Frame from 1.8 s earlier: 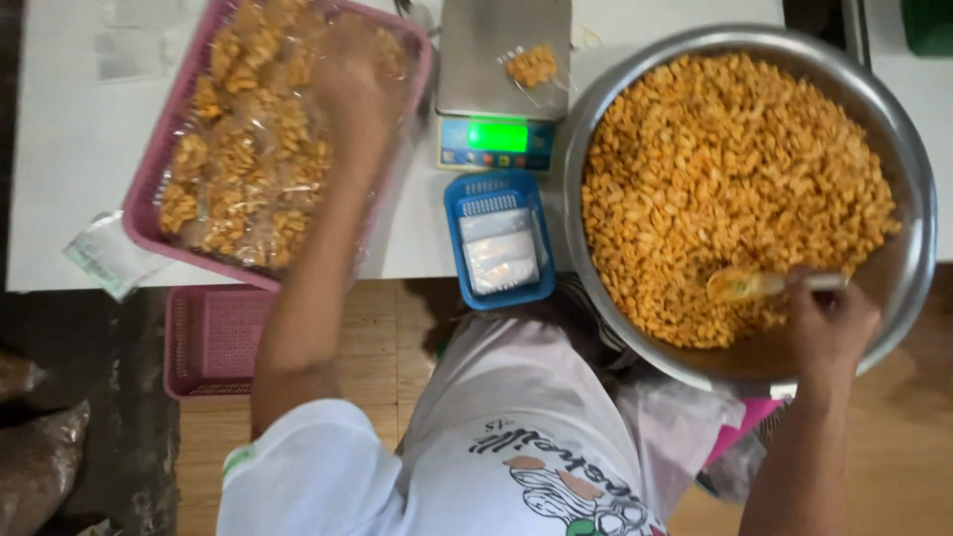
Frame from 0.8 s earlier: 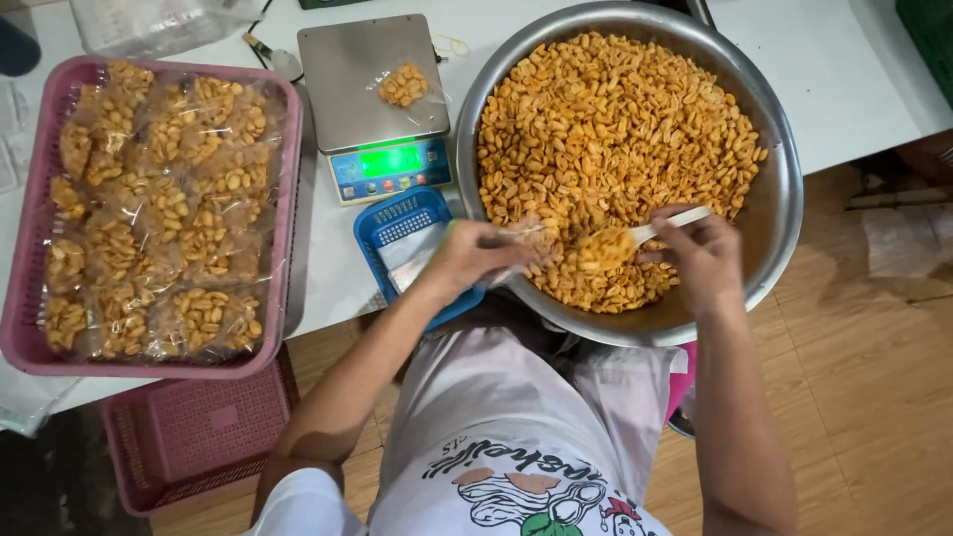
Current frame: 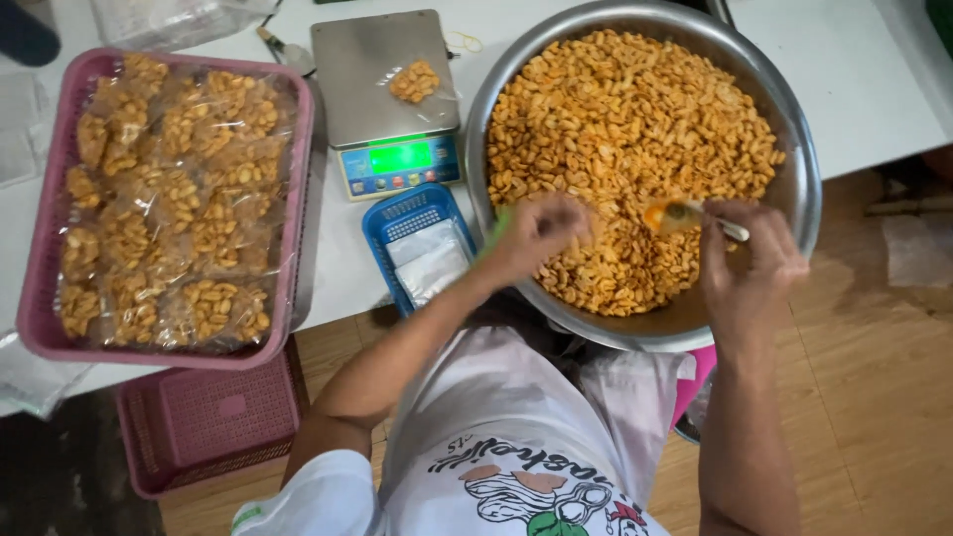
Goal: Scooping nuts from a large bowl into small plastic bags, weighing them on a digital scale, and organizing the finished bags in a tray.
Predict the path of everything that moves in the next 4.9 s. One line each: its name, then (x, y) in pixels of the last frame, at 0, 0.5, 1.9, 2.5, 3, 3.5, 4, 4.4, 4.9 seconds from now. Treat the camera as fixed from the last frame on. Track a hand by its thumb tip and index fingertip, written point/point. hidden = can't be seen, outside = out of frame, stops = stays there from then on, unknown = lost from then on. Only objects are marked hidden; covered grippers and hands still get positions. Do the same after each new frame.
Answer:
white plastic soup spoon: (691, 217) (645, 257) (633, 247) (654, 221) (699, 207) (673, 250) (651, 265) (652, 264) (659, 262)
small clear plastic nut bag: (584, 232) (349, 83) (347, 76) (347, 76) (347, 76) (347, 76) (425, 153) (581, 261) (604, 286)
small clear plastic nut bag: hidden hidden (426, 239) (570, 244) (607, 249) (417, 74) stops
left hand: (584, 218)/(584, 220) (406, 107)/(402, 82) (419, 225)/(426, 221) (582, 265)/(574, 241) (595, 255)/(599, 242) (417, 102)/(413, 79) (414, 129)/(420, 137) (592, 239)/(583, 246) (605, 270)/(611, 261)
right hand: (711, 214)/(710, 207) (661, 249)/(658, 245) (629, 250)/(626, 240) (666, 210)/(665, 207) (728, 197)/(730, 194) (695, 238)/(697, 235) (667, 253)/(668, 247) stops

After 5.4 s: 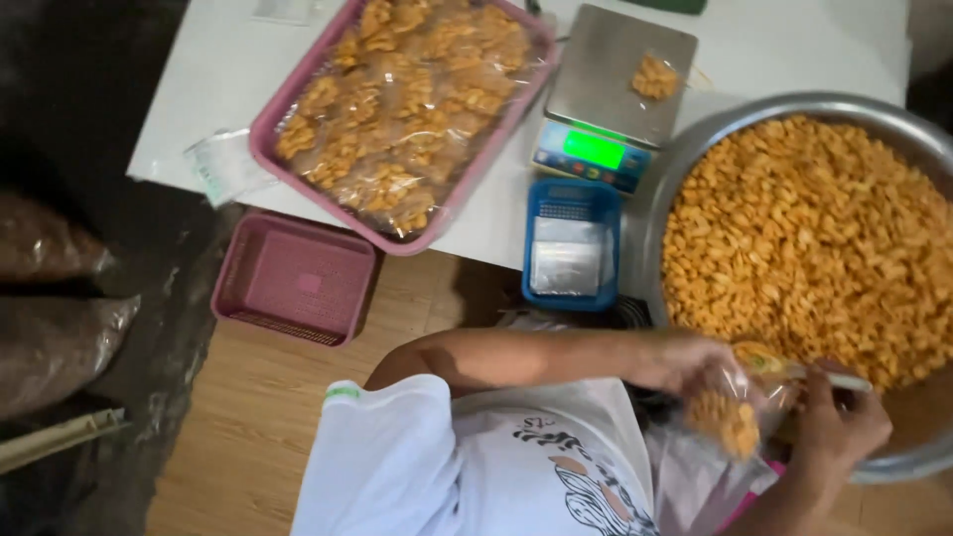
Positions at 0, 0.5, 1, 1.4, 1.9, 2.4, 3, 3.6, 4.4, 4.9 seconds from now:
white plastic soup spoon: (794, 371) (792, 371) (805, 347) (784, 347) (843, 324) (909, 352) (803, 367) (795, 366) (796, 361) (837, 330)
small clear plastic nut bag: (725, 414) (313, 137) (340, 101) stops
small clear plastic nut bag: (654, 79) (654, 79) (654, 79) (654, 79) (654, 79) (654, 79) (654, 79) (726, 297) (294, 133) (295, 139)
small clear plastic nut bag: hidden hidden (570, 251) (649, 274) (762, 324) (762, 320) (607, 46) (620, 44) stops
left hand: (734, 359)/(745, 384) (394, 135)/(365, 96) (574, 249)/(571, 243) (663, 268)/(667, 265) (760, 334)/(765, 318) (757, 300)/(757, 303) (640, 95)/(646, 96) (738, 299)/(754, 277) (305, 147)/(291, 122) (576, 259)/(572, 243)
right hand: (815, 367)/(822, 364) (819, 364)/(827, 365) (794, 349)/(801, 347) (790, 340)/(793, 336) (873, 329)/(868, 325) (952, 357)/outside (829, 364)/(833, 360) (824, 366)/(827, 358) (821, 359)/(821, 354) (838, 329)/(832, 331)

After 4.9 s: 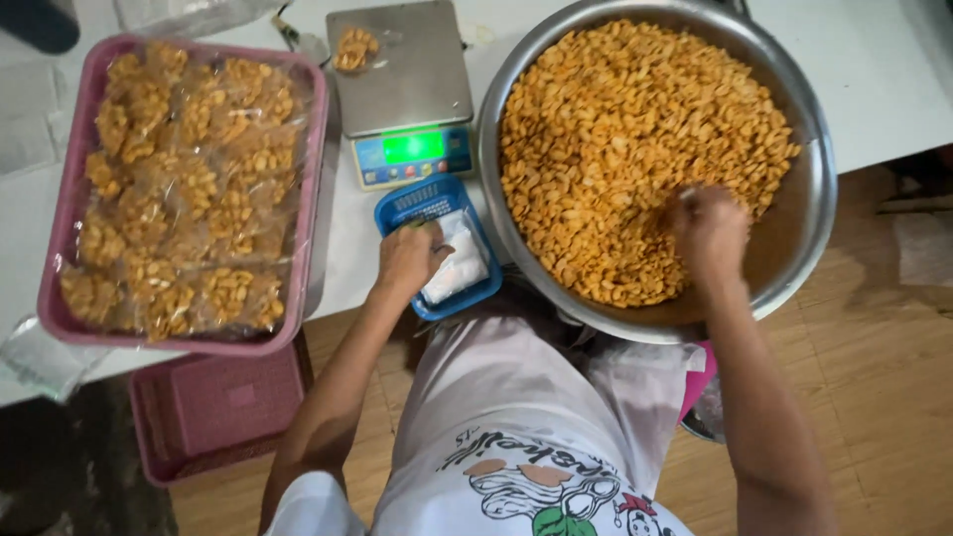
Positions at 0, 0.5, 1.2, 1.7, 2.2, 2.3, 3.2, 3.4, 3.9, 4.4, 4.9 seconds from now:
white plastic soup spoon: (682, 203) (651, 235) (686, 203) (708, 222) (653, 242) (646, 240) (673, 220) (680, 206) (660, 235) (660, 220) (655, 241)
small clear plastic nut bag: (354, 49) (354, 49) (354, 49) (354, 49) (357, 38) (362, 42) (596, 261) (554, 256) (173, 126) hidden hidden
small clear plastic nut bag: (450, 243) (517, 246) (615, 236) (546, 132) (439, 78) stops
small clear plastic nut bag: hidden hidden hidden hidden hidden hidden hidden hidden hidden (455, 253) (475, 254)
left hand: (450, 251)/(440, 239) (519, 235)/(522, 231) (609, 257)/(614, 218) (546, 132)/(551, 134) (391, 93)/(380, 41) (368, 52)/(363, 42) (593, 293)/(602, 230) (559, 238)/(565, 227) (235, 152)/(191, 105) (444, 246)/(443, 243) (466, 238)/(475, 222)
right hand: (682, 201)/(679, 205) (659, 225)/(661, 219) (706, 195)/(706, 189) (733, 209)/(739, 206) (673, 232)/(669, 226) (659, 232)/(655, 226) (704, 209)/(702, 210) (705, 198)/(706, 194) (686, 220)/(685, 220) (659, 235)/(664, 229) (648, 236)/(644, 236)

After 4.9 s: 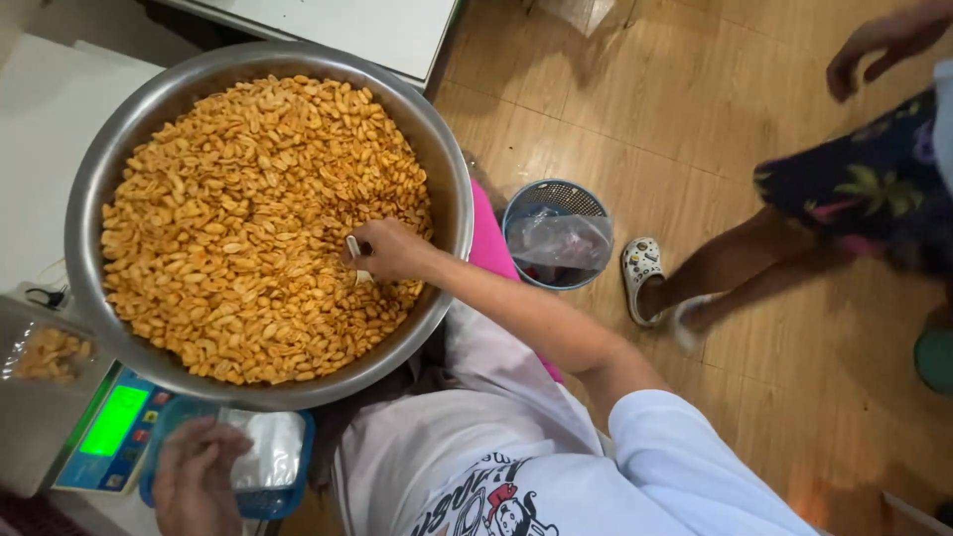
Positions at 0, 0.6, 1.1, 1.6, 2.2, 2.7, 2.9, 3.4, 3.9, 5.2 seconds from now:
white plastic soup spoon: (357, 259) (359, 262) (292, 254) (292, 241) (345, 291) (346, 286) (349, 282) (351, 273) (350, 268) (362, 251)
small clear plastic nut bag: (51, 354) (51, 354) (51, 354) (51, 354) (51, 354) (94, 413) (254, 370) (300, 341) (308, 344) (372, 347)
small clear plastic nut bag: (238, 444) (286, 448) (315, 316) (325, 302) outside outside stops
left hand: (213, 445)/(208, 423) (271, 403)/(277, 395) (321, 325)/(301, 309) (320, 320)/(305, 288) outside (7, 451)/(5, 451) (217, 389)/(201, 366) (276, 360)/(258, 329) (273, 358)/(268, 332) (315, 339)/(347, 322)
right hand: (347, 263)/(347, 264) (350, 264)/(351, 262) (287, 248)/(279, 247) (301, 232)/(297, 234) (344, 271)/(335, 271) (343, 267)/(337, 267) (344, 263)/(339, 261) (348, 258)/(343, 255) (349, 260)/(343, 257) (354, 251)/(357, 240)

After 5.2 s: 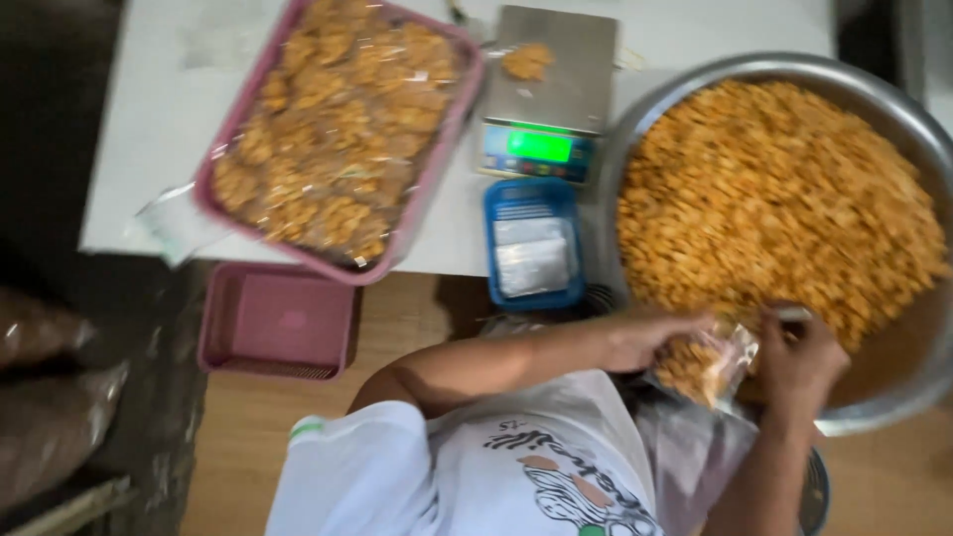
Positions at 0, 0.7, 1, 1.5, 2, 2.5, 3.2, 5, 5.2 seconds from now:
white plastic soup spoon: (767, 316) (745, 315) (751, 311) (779, 284) (778, 296) (800, 285) (820, 318) (816, 336) (791, 337)
small clear plastic nut bag: (703, 362) (298, 29) (315, 56) hidden hidden hidden hidden hidden hidden
small clear plastic nut bag: (526, 63) (526, 63) (526, 63) (526, 63) (526, 63) (526, 63) (526, 63) (271, 119) (253, 145)
small clear plastic nut bag: hidden hidden hidden (536, 243) (643, 268) (711, 298) (680, 124) (593, 66) (593, 66)
left hand: (712, 314)/(723, 333) (326, 79)/(323, 67) (336, 68)/(304, 44) (539, 241)/(533, 237) (651, 274)/(648, 266) (708, 319)/(718, 279) (668, 100)/(671, 106) (290, 122)/(280, 112) (373, 128)/(321, 112)
right hand: (768, 310)/(775, 307) (767, 305)/(775, 302) (767, 304)/(775, 301) (786, 278)/(785, 279) (795, 288)/(799, 281) (825, 286)/(823, 280) (854, 318)/(855, 311) (842, 331)/(846, 332) (819, 331)/(823, 329)

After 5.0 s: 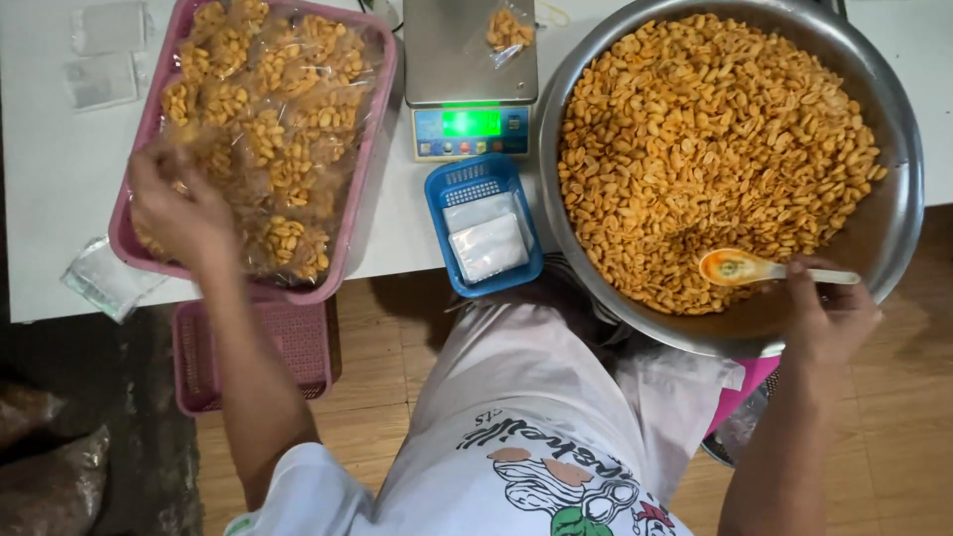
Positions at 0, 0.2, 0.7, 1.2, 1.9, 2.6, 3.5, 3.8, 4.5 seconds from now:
white plastic soup spoon: (771, 270) (751, 273) (713, 251) (748, 227) (792, 213) (717, 259) (737, 239) (722, 228) (769, 219)
small clear plastic nut bag: (182, 153) (172, 184) stops
small clear plastic nut bag: hidden hidden (486, 220) (615, 238) (674, 242) (435, 24) stops
small clear plastic nut bag: hidden hidden hidden hidden hidden hidden hidden (492, 227) (636, 247)
left hand: (196, 156)/(183, 147) (286, 146)/(225, 140) (483, 213)/(487, 212) (625, 250)/(619, 247) (672, 243)/(677, 233) (486, 70)/(498, 53) (386, 159)/(356, 138) (496, 226)/(488, 222) (634, 261)/(615, 257)
right hand: (794, 260)/(798, 261) (775, 264)/(779, 260) (704, 256)/(708, 253) (769, 214)/(774, 206) (811, 216)/(814, 209) (731, 254)/(734, 250) (777, 220)/(776, 246) (721, 225)/(726, 228) (776, 210)/(779, 201)

